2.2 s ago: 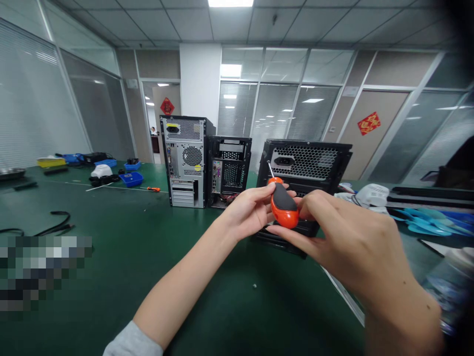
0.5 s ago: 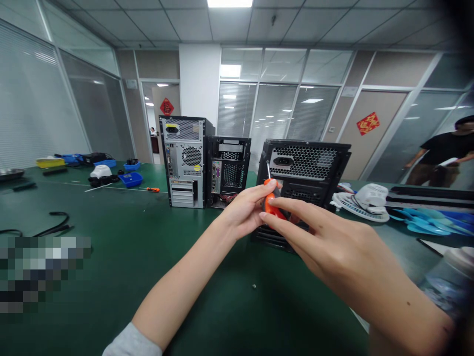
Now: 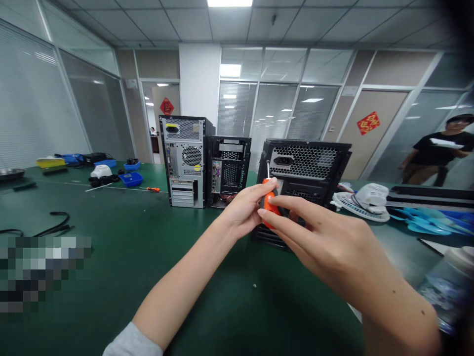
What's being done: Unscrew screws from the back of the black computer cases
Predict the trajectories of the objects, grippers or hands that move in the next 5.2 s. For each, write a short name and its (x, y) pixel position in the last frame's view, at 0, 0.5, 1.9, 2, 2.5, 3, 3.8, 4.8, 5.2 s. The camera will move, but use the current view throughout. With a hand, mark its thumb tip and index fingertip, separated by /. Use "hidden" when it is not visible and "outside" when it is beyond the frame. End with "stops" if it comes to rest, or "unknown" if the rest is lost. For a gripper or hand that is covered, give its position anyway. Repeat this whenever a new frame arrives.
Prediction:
orange and black screwdriver: (270, 197) (269, 198) (272, 194) (272, 194) (271, 192) (272, 191) stops
left hand: (276, 179)/(279, 188) (274, 178)/(280, 188) (267, 179)/(282, 183) (266, 179)/(281, 184) (265, 182)/(279, 183) (264, 185)/(278, 182) (266, 186)/(284, 183) (269, 184)/(283, 177) (266, 182)/(280, 176)
right hand: (286, 224)/(267, 214) (284, 220)/(265, 209) (286, 210)/(266, 199) (283, 211)/(267, 199) (278, 211)/(274, 197) (275, 208)/(278, 203) (275, 206)/(278, 208) (276, 206)/(282, 208) (281, 215)/(279, 200)

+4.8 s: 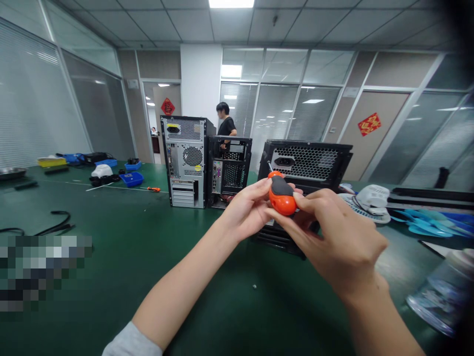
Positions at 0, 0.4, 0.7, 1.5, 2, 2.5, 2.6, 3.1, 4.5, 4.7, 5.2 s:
orange and black screwdriver: (280, 189) (277, 188) (270, 188) (273, 187) (272, 187) (273, 187) (273, 187) (272, 187) (273, 194) (277, 201) (287, 208)
left hand: (272, 184)/(286, 176) (269, 181)/(283, 175) (264, 182)/(278, 178) (265, 180)/(282, 172) (265, 178)/(281, 172) (267, 177)/(281, 177) (267, 177)/(280, 178) (266, 175)/(278, 179) (269, 179)/(278, 189) (269, 191)/(275, 201) (256, 299)/(254, 275)
right hand: (280, 205)/(286, 207) (284, 214)/(283, 199) (280, 208)/(269, 188) (285, 204)/(275, 185) (279, 204)/(275, 186) (276, 204)/(276, 186) (276, 204)/(274, 186) (272, 206)/(273, 185) (273, 201)/(271, 188) (274, 210)/(280, 195) (302, 218)/(302, 195)

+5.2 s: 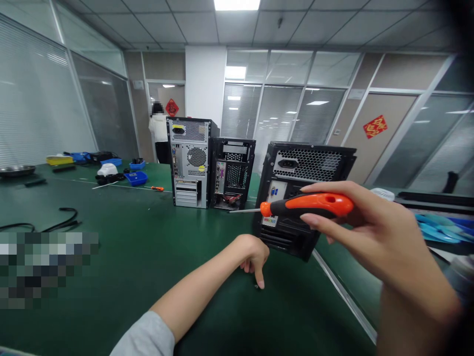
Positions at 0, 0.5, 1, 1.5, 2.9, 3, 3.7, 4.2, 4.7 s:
orange and black screwdriver: (290, 207) (300, 212) (326, 199) (344, 193) (339, 193) (338, 193) (315, 206) (294, 263) (269, 273)
small silver screw: (257, 287) (263, 258) (268, 234) (272, 213) (269, 207) (269, 208) (270, 217) (260, 235) (260, 238)
left hand: (258, 296)/(256, 274) (261, 300)/(261, 282) (273, 229)/(267, 223) (271, 220)/(265, 212) (268, 210)/(261, 206) (268, 209)/(261, 206) (269, 220)/(266, 216) (255, 219)/(254, 217) (261, 224)/(259, 221)
right hand: (304, 217)/(305, 195) (319, 216)/(313, 202) (348, 202)/(343, 185) (367, 198)/(372, 178) (363, 202)/(371, 177) (363, 204)/(372, 179) (325, 208)/(334, 191) (297, 272)/(299, 272) (266, 288)/(261, 288)

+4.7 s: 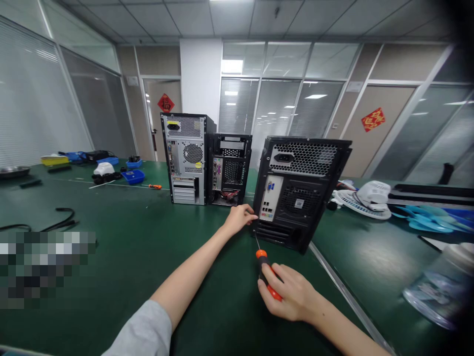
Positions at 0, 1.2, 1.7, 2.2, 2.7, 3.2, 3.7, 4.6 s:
orange and black screwdriver: (264, 266) (260, 264) (259, 265) (258, 264) (257, 262) (251, 265) (254, 268) (255, 267)
left hand: (257, 218)/(255, 216) (259, 217)/(256, 219) (258, 217)/(256, 219) (258, 217)/(256, 219) (258, 217)/(256, 219) (258, 217)/(256, 218) (256, 229)/(249, 235) (254, 257)/(262, 257)
right hand: (261, 281)/(256, 281) (257, 281)/(250, 280) (257, 282)/(249, 281) (257, 280)/(248, 282) (257, 279)/(247, 279) (255, 285)/(239, 279) (256, 282)/(244, 281) (256, 282)/(248, 281)

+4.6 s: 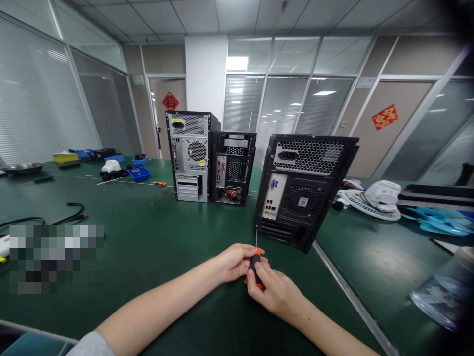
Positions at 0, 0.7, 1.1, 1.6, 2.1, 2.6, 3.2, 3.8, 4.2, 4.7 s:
right hand: (257, 276)/(249, 275) (259, 293)/(239, 283) (261, 293)/(242, 282) (258, 291)/(244, 282) (255, 286)/(249, 285) (257, 285)/(255, 289) (264, 287)/(262, 293) (269, 283)/(268, 291) (263, 283)/(263, 280) (260, 286)/(248, 279)

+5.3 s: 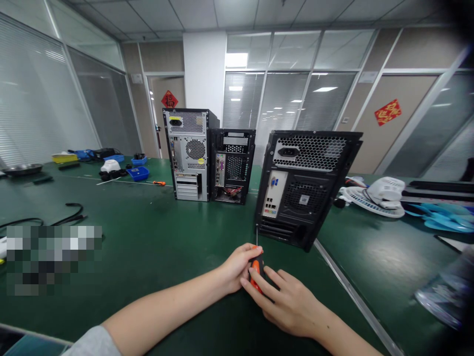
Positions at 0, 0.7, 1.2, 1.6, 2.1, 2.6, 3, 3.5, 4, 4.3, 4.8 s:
left hand: (264, 247)/(258, 251) (266, 248)/(256, 252) (268, 249)/(258, 253) (268, 250)/(261, 255) (271, 251)/(268, 257) (271, 250)/(268, 257) (259, 250)/(269, 253) (260, 253)/(267, 250) (262, 253)/(266, 252) (264, 251)/(264, 251) (263, 252)/(262, 252)
right hand: (261, 301)/(243, 282) (266, 299)/(246, 284) (264, 298)/(250, 284) (259, 291)/(254, 286) (257, 290)/(262, 291) (260, 286)/(267, 291) (259, 284)/(273, 300) (254, 286)/(271, 302) (261, 305)/(253, 290) (260, 307)/(246, 290) (263, 306)/(247, 288)

